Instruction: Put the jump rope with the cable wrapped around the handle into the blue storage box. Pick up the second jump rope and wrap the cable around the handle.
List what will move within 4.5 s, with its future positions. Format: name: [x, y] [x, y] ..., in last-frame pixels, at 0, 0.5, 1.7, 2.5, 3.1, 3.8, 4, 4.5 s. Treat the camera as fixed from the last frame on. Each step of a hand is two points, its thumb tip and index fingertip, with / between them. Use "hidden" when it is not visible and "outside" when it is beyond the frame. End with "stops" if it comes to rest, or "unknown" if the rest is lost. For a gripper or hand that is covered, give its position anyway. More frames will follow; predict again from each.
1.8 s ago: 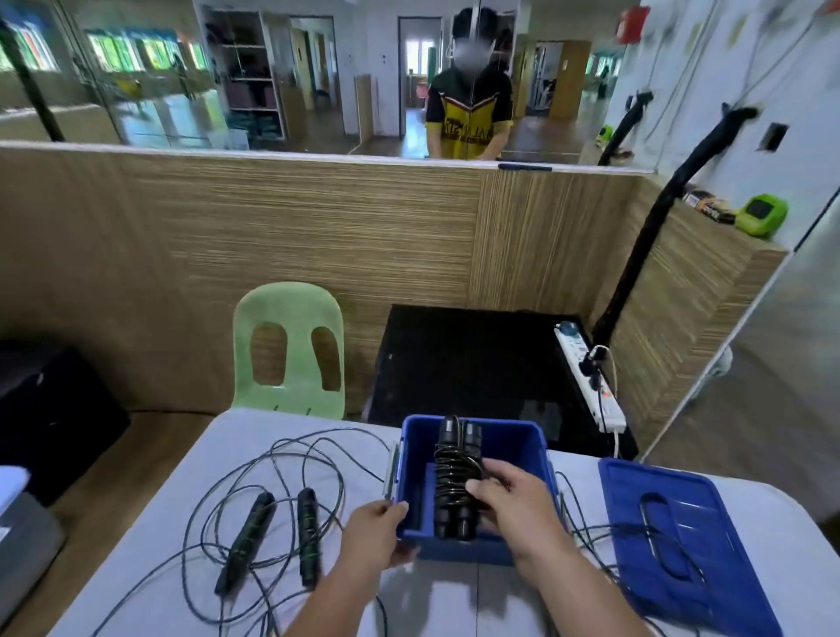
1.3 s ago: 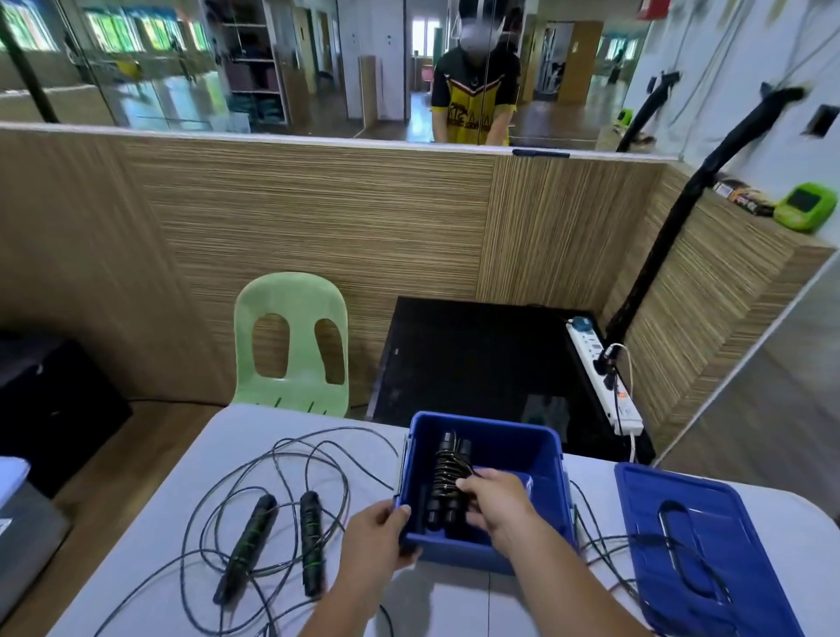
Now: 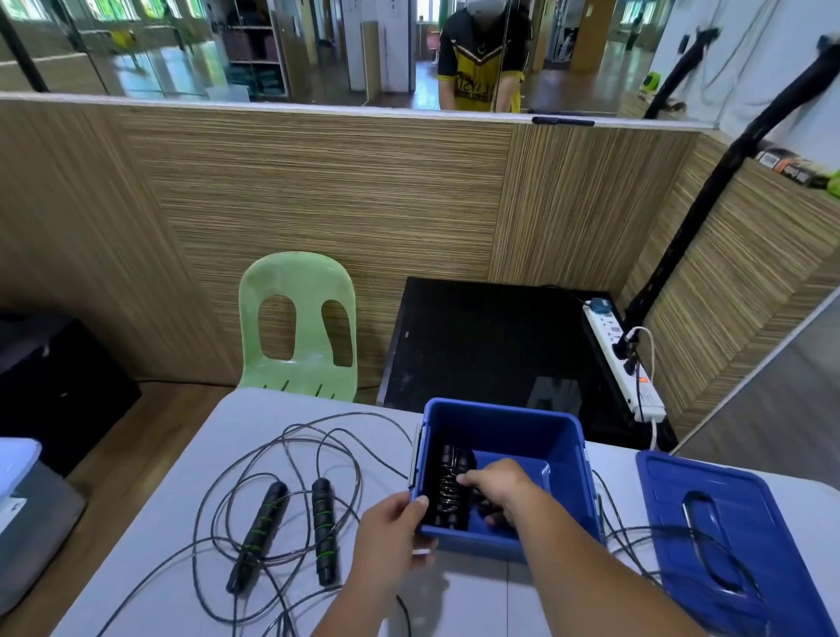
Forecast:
left hand: [422, 502]/[430, 506] [414, 485]/[401, 482] outside outside outside outside outside outside
right hand: [459, 480]/[472, 490] [473, 465]/[488, 480] outside outside outside outside outside outside

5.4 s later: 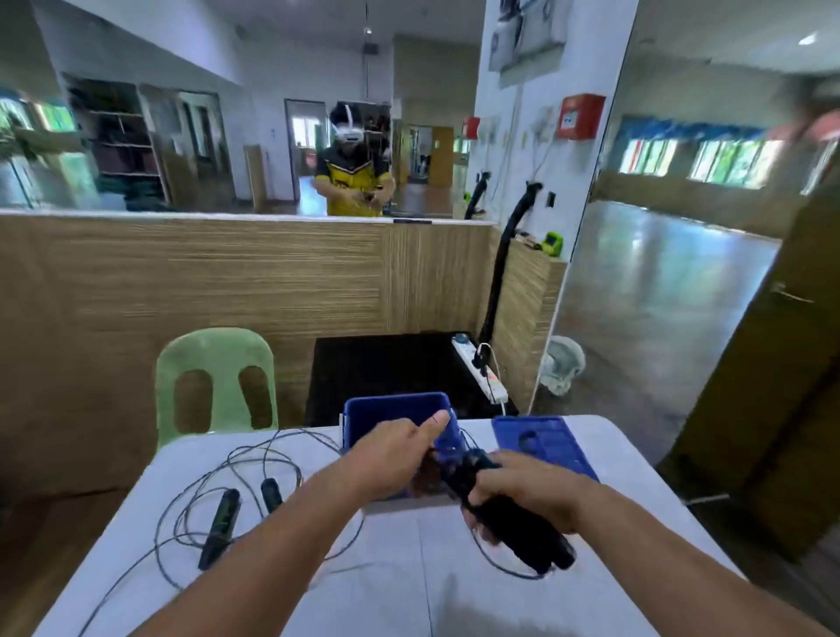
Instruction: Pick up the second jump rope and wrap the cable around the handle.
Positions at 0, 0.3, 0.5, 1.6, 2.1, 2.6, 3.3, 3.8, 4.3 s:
jump rope with black and blue handles: [509, 514] [598, 493] [588, 449] [710, 379] [737, 383] [734, 399] [680, 442] [654, 395] [649, 404]
left hand: [443, 409]/[428, 459] [504, 427]/[493, 471] [523, 423]/[523, 457] [584, 377]/[580, 437] [582, 410]/[600, 470] [588, 433]/[581, 479] [571, 391]/[569, 436] [598, 426]/[583, 453] [591, 464]/[613, 470]
right hand: [472, 502]/[468, 501] [549, 491]/[550, 482] [561, 472]/[547, 432] [664, 347]/[632, 300] [721, 342]/[687, 298] [781, 343]/[714, 309] [620, 380]/[633, 381] [620, 347]/[613, 356] [645, 346]/[628, 353]

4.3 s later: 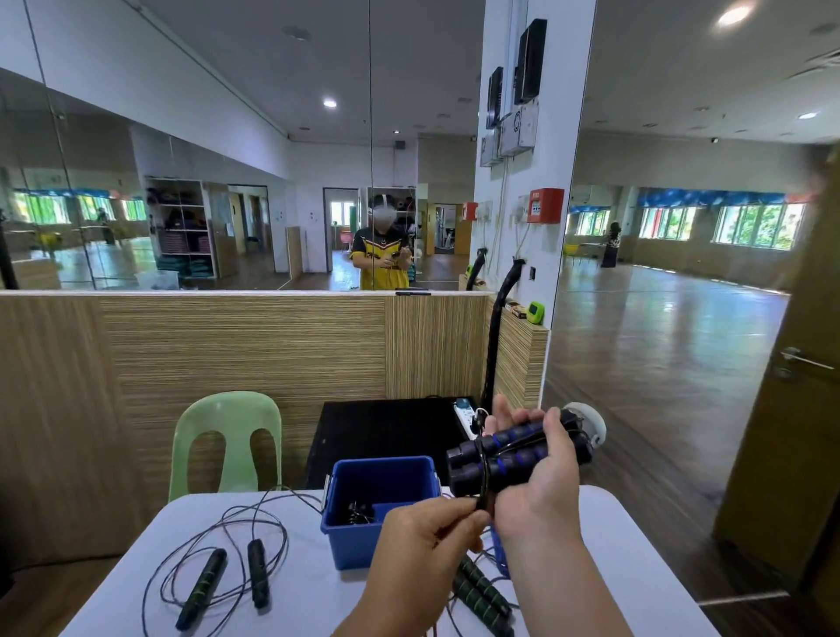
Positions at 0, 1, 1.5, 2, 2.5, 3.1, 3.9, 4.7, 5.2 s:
jump rope with black and blue handles: [514, 454] [496, 492] [506, 485] [510, 457] [480, 435] [456, 440] [467, 472] [467, 499] [447, 481]
left hand: [487, 512]/[500, 517] [455, 483]/[440, 494] [449, 456]/[445, 492] [481, 479]/[459, 497] [461, 462]/[449, 423] [425, 433]/[423, 426] [409, 430]/[422, 464] [416, 441]/[418, 481] [398, 432]/[403, 462]
right hand: [543, 407]/[528, 413] [489, 440]/[479, 454] [504, 432]/[487, 447] [539, 415]/[521, 417] [485, 433]/[444, 438] [421, 499]/[408, 540] [427, 544]/[425, 591] [436, 422]/[475, 441] [446, 415]/[454, 453]

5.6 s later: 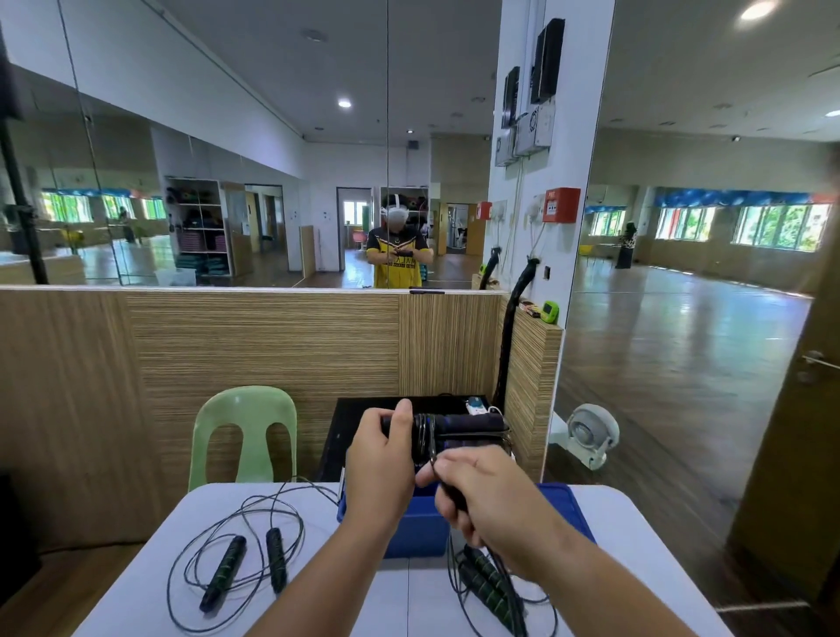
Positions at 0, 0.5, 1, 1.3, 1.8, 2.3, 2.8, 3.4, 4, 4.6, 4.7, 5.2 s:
jump rope with black and blue handles: [446, 437] [452, 435] [466, 469] [462, 468] [436, 440] [446, 438] [467, 450] [450, 458] [440, 439] [465, 440] [471, 442] [462, 450]
left hand: [401, 399]/[407, 426] [401, 397]/[411, 427] [422, 413]/[425, 452] [421, 412]/[423, 445] [404, 400]/[407, 423] [396, 397]/[405, 421] [416, 403]/[426, 440] [408, 410]/[413, 436] [395, 398]/[402, 419] [405, 404]/[419, 438] [416, 402]/[429, 436] [419, 401]/[424, 425]
right hand: [446, 459]/[422, 485] [427, 491]/[426, 530] [465, 434]/[492, 442] [468, 388]/[501, 404] [438, 450]/[447, 469] [439, 481]/[424, 509] [493, 470]/[494, 488] [476, 391]/[511, 418] [452, 453]/[448, 480] [460, 486]/[452, 528] [466, 484]/[484, 524] [493, 388]/[523, 405]

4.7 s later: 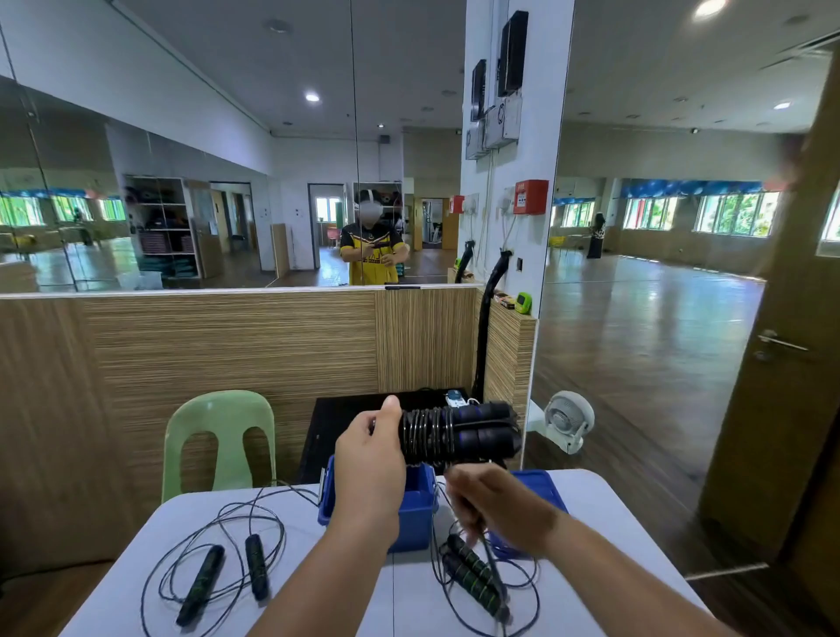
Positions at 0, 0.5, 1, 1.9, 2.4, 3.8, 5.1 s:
jump rope with black and blue handles: [446, 435] [437, 444] [428, 426] [461, 428] [461, 436] [467, 462] [426, 455]
left hand: [390, 398]/[404, 432] [392, 397]/[399, 421] [382, 387]/[391, 408] [423, 394]/[429, 414] [458, 461]/[483, 397] [467, 494]/[496, 443] [435, 481]/[452, 416]
right hand: [444, 477]/[462, 516] [466, 380]/[496, 395] [451, 445]/[430, 467] [492, 424]/[477, 440] [471, 436]/[470, 462] [478, 470]/[487, 474] [447, 501]/[438, 533]

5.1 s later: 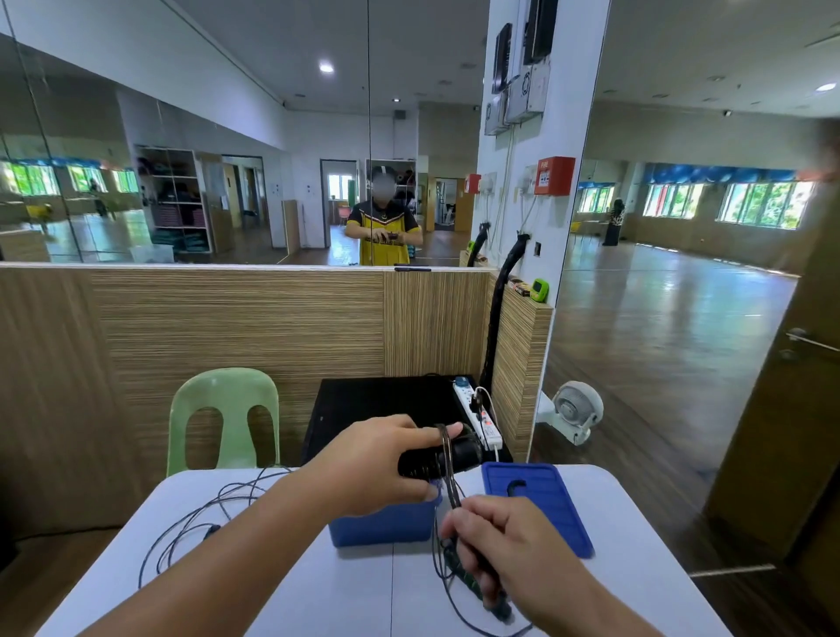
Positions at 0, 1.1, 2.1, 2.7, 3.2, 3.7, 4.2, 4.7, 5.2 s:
jump rope with black and blue handles: [432, 456] [461, 502] [445, 493] [446, 487] [434, 488] [426, 491] [431, 494] [435, 499] [441, 496]
left hand: [441, 483]/[462, 414] [474, 541]/[507, 463] [464, 506]/[473, 470] [474, 484]/[470, 459] [452, 476]/[454, 452] [445, 483]/[447, 454] [450, 486]/[459, 471] [452, 477]/[460, 456] [454, 475]/[438, 452]
right hand: [454, 510]/[443, 545] [477, 437]/[473, 440] [462, 404]/[474, 433] [457, 413]/[470, 430] [464, 460]/[458, 460] [450, 476]/[442, 467] [445, 482]/[455, 494] [463, 471]/[463, 469] [471, 485]/[481, 505]

